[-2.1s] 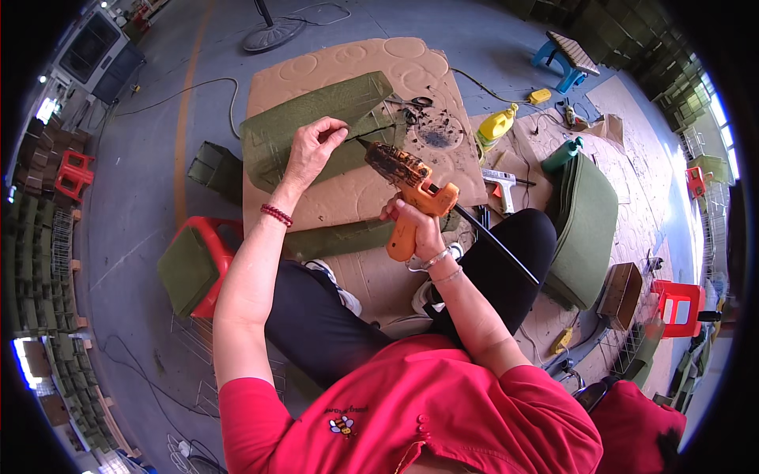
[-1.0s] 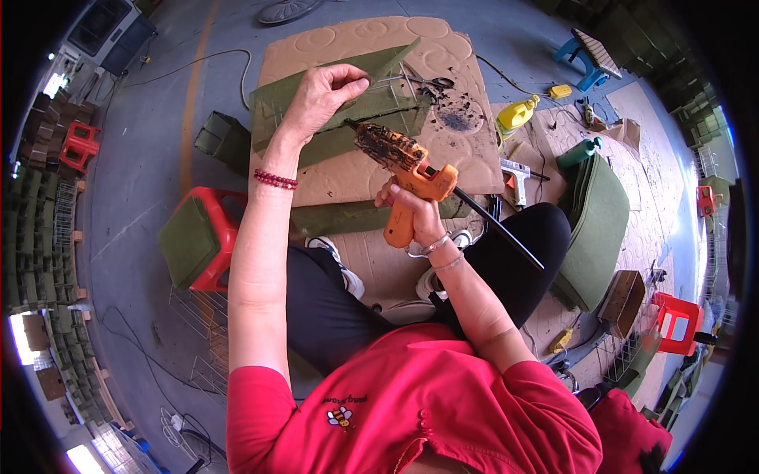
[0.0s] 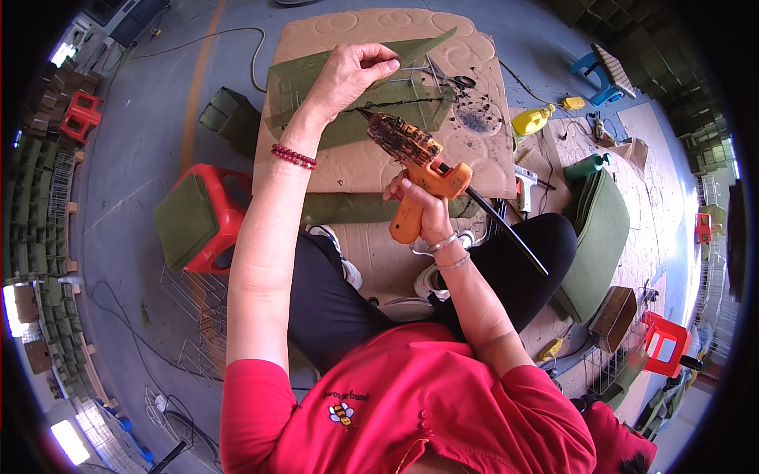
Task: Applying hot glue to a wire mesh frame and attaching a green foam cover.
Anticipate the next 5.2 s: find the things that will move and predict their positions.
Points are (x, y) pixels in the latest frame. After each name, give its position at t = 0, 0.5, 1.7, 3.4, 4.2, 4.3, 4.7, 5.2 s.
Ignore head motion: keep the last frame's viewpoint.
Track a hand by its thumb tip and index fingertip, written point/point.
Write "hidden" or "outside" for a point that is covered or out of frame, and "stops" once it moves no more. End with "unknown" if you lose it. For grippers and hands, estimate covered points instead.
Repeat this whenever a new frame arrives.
orange hot glue gun: (421, 166) (413, 163) (406, 168) (397, 168) (396, 166) (397, 166) (404, 165) (407, 165)
right hand: (404, 182)/(397, 177) (395, 180)/(390, 173) (383, 180)/(379, 174) (374, 182)/(370, 166) (374, 179)/(371, 178) (376, 179)/(373, 178) (384, 182)/(378, 177) (382, 182)/(379, 178)

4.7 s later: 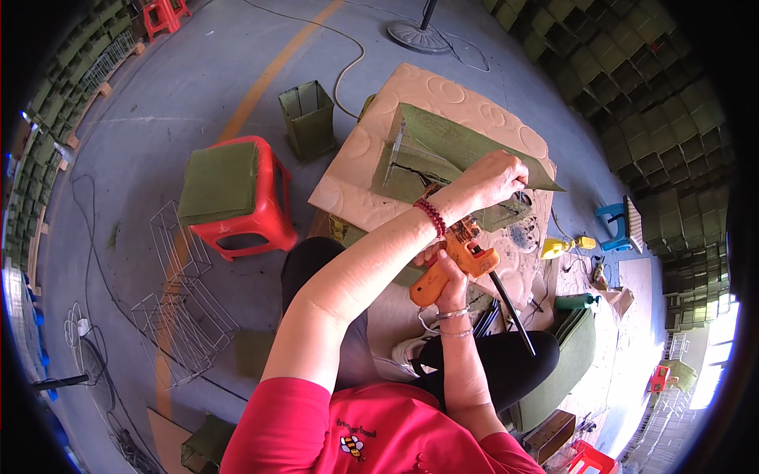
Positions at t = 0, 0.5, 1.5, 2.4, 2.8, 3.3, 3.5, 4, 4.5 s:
orange hot glue gun: (461, 249) (491, 249) (525, 262) (536, 265) (540, 267) (545, 271) (549, 272) (553, 274) (552, 279)
green foam cover on wire frame: (460, 154) (460, 155) (482, 167) (476, 166) stops
left hand: (521, 183)/(520, 183) (520, 179)/(518, 174) (503, 158)/(501, 153) (506, 160)/(502, 158) (504, 163)/(501, 160) unknown
right hand: (439, 254)/(434, 248) (439, 254)/(434, 249) (433, 253)/(430, 248) (445, 258)/(441, 252) (451, 259)/(446, 254) (458, 263)/(454, 259) (462, 265)/(458, 259) (468, 267)/(463, 260) (474, 270)/(469, 266)

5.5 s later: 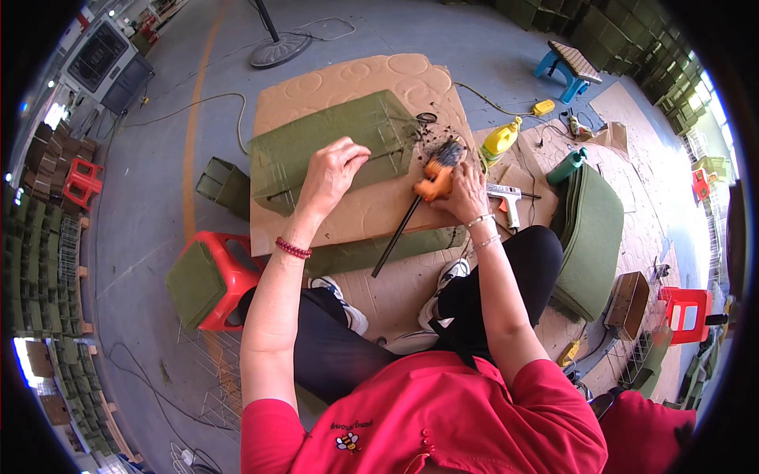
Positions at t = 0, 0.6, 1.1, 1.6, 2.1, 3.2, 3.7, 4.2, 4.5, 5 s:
orange hot glue gun: (436, 178) (450, 188) stops
left hand: (366, 160)/(366, 154) (364, 170)/(369, 163) (361, 166)/(366, 160) (365, 163)/(371, 156) (365, 175)/(376, 166) (369, 177)/(373, 167) stops
right hand: (439, 192)/(457, 166) (420, 137)/(416, 147) (392, 162)/(400, 167) (390, 160)/(398, 161) (390, 160)/(396, 160) (408, 159)/(412, 160) (396, 162)/(402, 172) (389, 158)/(394, 168) (391, 160)/(399, 171) (391, 159)/(402, 172)

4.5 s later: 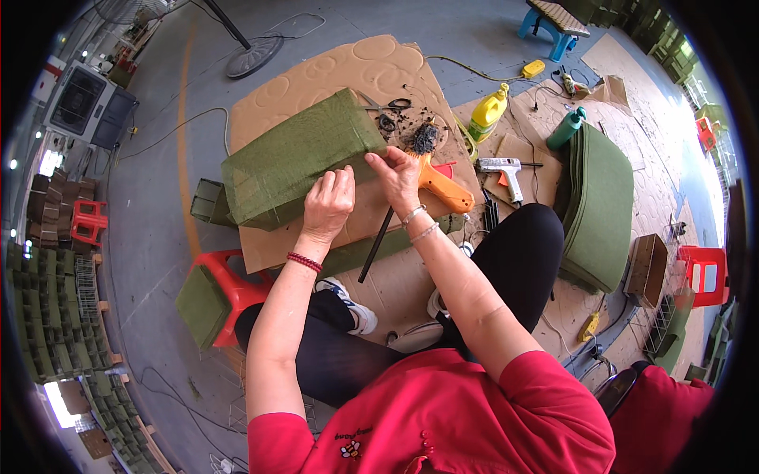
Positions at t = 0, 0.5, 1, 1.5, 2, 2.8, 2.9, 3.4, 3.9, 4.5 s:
left hand: (344, 180)/(347, 168) (346, 182)/(346, 168) (361, 184)/(351, 178) (364, 153)/(367, 160) (369, 154)/(369, 159) (355, 158)/(364, 182) (353, 155)/(363, 178) (333, 170)/(348, 197) (334, 170)/(349, 194) (313, 181)/(332, 209)
right hand: (365, 155)/(377, 165) (366, 154)/(379, 166) (366, 154)/(374, 161) (369, 155)/(375, 160) (361, 111)/(361, 92) (358, 116)/(355, 97) (350, 116)/(349, 93) (336, 118)/(339, 96) (337, 119)/(342, 98) (317, 132)/(322, 107)

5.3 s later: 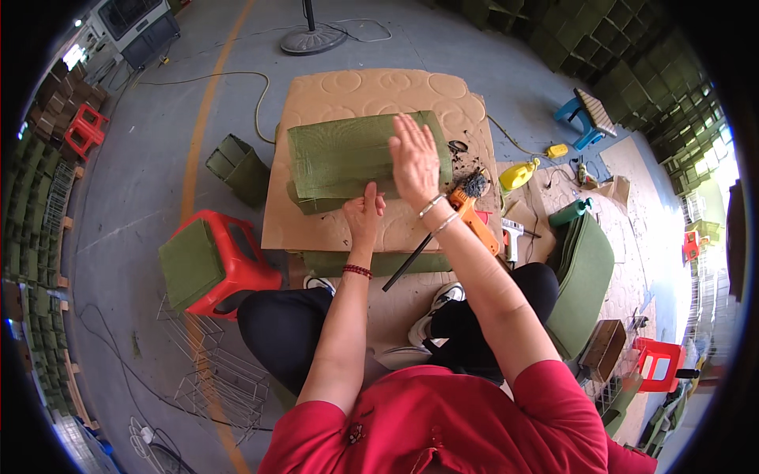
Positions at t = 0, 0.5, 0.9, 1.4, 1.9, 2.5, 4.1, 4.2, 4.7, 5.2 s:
left hand: (372, 181)/(383, 203) (351, 184)/(360, 216) (349, 194)/(358, 220) (349, 186)/(362, 211) (314, 180)/(324, 207) (303, 190)/(304, 218) (300, 192)/(299, 203) (301, 192)/(298, 203) (305, 190)/(298, 203) (303, 180)/(295, 196)
right hand: (387, 140)/(397, 119) (374, 146)/(386, 122) (377, 150)/(389, 127) (373, 146)/(387, 124) (355, 147)/(365, 125) unknown

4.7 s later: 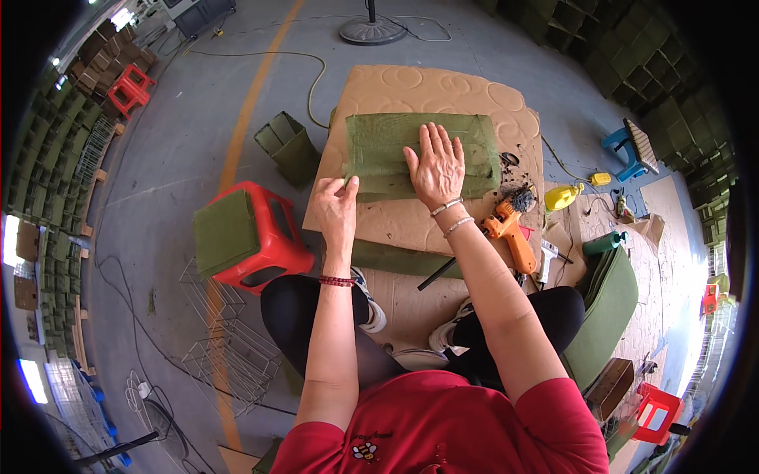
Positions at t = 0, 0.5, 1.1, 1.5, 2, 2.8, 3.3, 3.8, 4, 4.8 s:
left hand: (357, 177)/(347, 189) (356, 167)/(346, 181) (354, 164)/(345, 176) (345, 169)/(340, 173) (343, 164)/(335, 168) (352, 173)/(356, 189) (329, 149)/(333, 165) (353, 165)/(346, 171) (354, 173)/(343, 177) (348, 176)/(331, 189)

